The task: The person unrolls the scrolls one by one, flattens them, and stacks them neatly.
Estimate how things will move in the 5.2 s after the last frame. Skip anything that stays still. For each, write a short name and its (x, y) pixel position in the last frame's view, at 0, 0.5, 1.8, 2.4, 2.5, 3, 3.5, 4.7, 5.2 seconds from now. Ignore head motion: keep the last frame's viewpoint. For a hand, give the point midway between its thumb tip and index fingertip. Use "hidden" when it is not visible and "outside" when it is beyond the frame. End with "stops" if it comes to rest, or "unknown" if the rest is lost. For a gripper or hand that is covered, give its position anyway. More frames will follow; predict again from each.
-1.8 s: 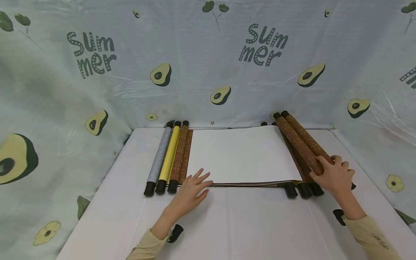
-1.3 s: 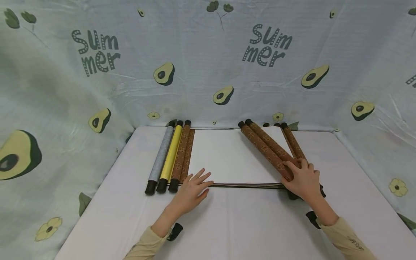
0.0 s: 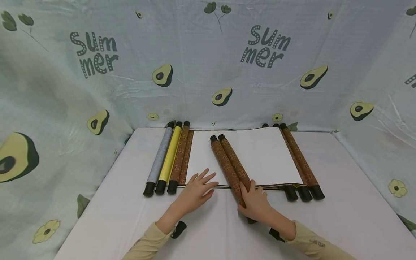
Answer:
left hand: (213, 188) (221, 187) (211, 165) (215, 165) (215, 164) (213, 163) (217, 158) (217, 159) (210, 153)
right hand: (237, 194) (238, 187) (241, 162) (238, 164) (239, 164) (231, 168) (231, 165) (237, 163) (245, 158)

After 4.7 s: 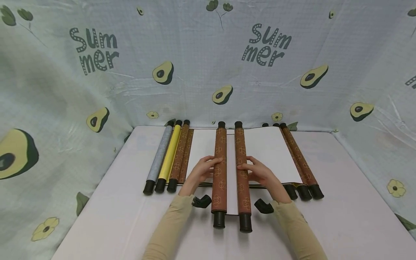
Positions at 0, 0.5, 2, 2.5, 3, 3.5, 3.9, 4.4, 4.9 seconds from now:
left hand: (217, 158) (210, 152) (209, 157) (215, 160) (215, 164) (213, 164) (212, 164) (209, 162) (207, 159)
right hand: (237, 162) (245, 157) (246, 157) (248, 159) (249, 162) (253, 161) (254, 161) (258, 158) (258, 160)

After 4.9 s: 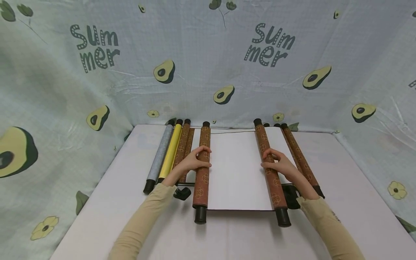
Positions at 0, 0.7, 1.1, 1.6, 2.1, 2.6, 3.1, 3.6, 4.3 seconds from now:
brown patterned scroll with black ends: (237, 168) (238, 169) (238, 170) (239, 170) (239, 169) (239, 170) (241, 170) (243, 171) (245, 170)
left hand: (208, 159) (207, 162) (203, 160) (203, 160) (199, 156) (198, 158) stops
right hand: (260, 161) (265, 162) (266, 164) (269, 165) (274, 162) (277, 163) (281, 162) (284, 165) (288, 165)

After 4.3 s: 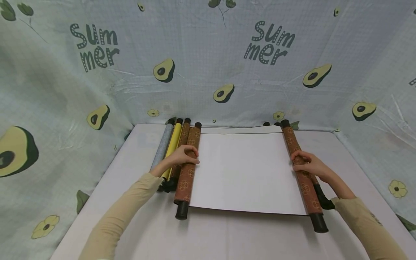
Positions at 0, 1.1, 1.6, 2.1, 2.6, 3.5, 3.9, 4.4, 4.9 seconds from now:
left hand: (195, 159) (191, 156) (189, 157) (188, 156) (188, 156) (185, 154) (185, 154) (183, 153) (181, 153)
right hand: (289, 163) (297, 164) (297, 166) (299, 166) (301, 170) (304, 167) (305, 167) (307, 164) (309, 165)

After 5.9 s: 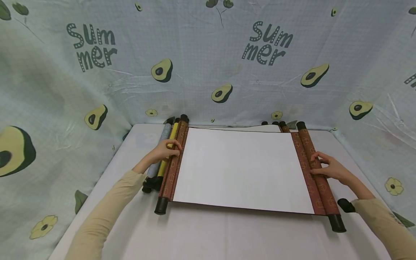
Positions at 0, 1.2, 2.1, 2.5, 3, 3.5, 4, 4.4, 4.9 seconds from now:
brown patterned scroll with black ends: (242, 167) (245, 165) (245, 166) (246, 163) (248, 160) (252, 152) (252, 149) (248, 149) (248, 152)
left hand: (178, 151) (176, 151) (176, 153) (176, 152) (179, 142) (182, 137) (185, 139) (182, 139) (186, 143)
right hand: (308, 166) (310, 165) (309, 173) (310, 168) (314, 160) (316, 151) (314, 145) (308, 146) (305, 150)

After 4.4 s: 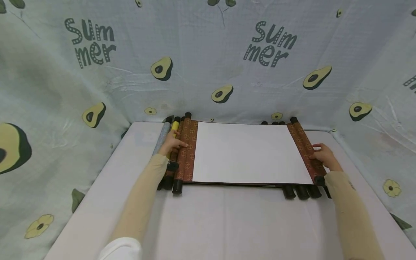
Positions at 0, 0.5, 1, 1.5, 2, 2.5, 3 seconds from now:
left hand: (181, 139) (184, 143) (186, 151) (180, 183) (179, 189) (176, 183) (178, 184)
right hand: (309, 151) (306, 155) (306, 163) (315, 186) (318, 190) (318, 189) (313, 189)

